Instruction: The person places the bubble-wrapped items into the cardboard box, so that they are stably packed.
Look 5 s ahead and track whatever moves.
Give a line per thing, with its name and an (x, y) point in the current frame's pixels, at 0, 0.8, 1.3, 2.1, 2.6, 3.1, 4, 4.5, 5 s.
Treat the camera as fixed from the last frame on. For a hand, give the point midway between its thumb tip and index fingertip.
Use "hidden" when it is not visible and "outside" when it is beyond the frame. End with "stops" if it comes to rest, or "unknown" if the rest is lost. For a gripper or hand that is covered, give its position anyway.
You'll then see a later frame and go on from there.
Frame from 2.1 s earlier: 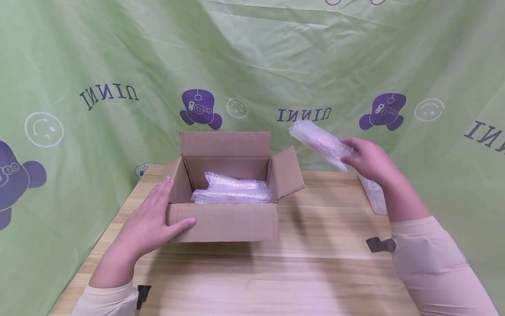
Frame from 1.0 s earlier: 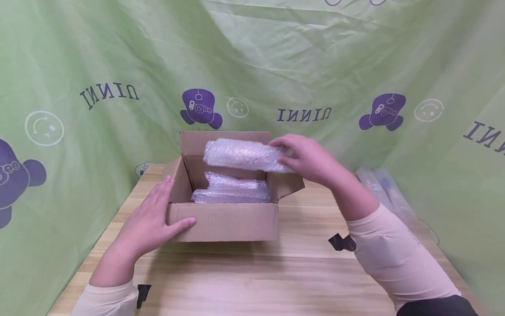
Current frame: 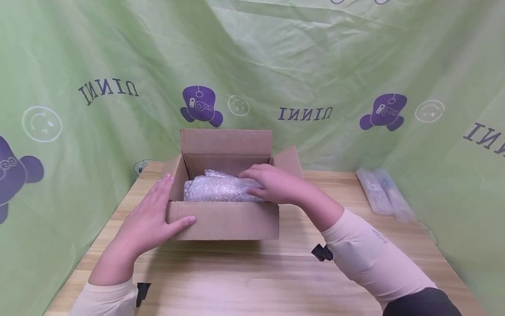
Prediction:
white bubble-wrapped item: (374, 191) (374, 191) (374, 191) (374, 191) (374, 188) (364, 179) (346, 164) (326, 147) (293, 133)
right hand: (242, 187) (252, 169) (335, 130) (372, 180) (374, 196) unknown

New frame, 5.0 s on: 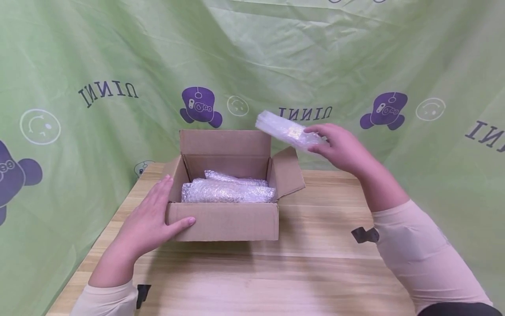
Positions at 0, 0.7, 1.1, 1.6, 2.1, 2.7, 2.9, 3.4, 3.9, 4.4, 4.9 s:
white bubble-wrapped item: (290, 133) (240, 152) (231, 171) (230, 176) (231, 178) stops
right hand: (308, 139) (256, 153) (245, 169) (240, 175) (241, 186) (258, 157) (283, 139) (364, 140) (396, 177) (397, 204) (400, 205)

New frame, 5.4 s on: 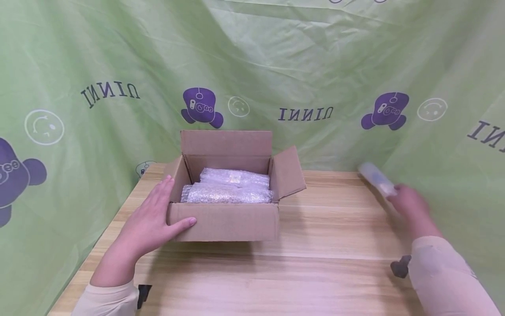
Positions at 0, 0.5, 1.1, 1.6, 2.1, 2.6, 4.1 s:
blue bubble-wrapped item: (381, 183) (364, 164) (342, 145) (310, 132) (262, 143) (235, 166) hidden
right hand: (396, 193) (378, 175) (357, 154) (329, 143) (285, 148) (256, 164) unknown

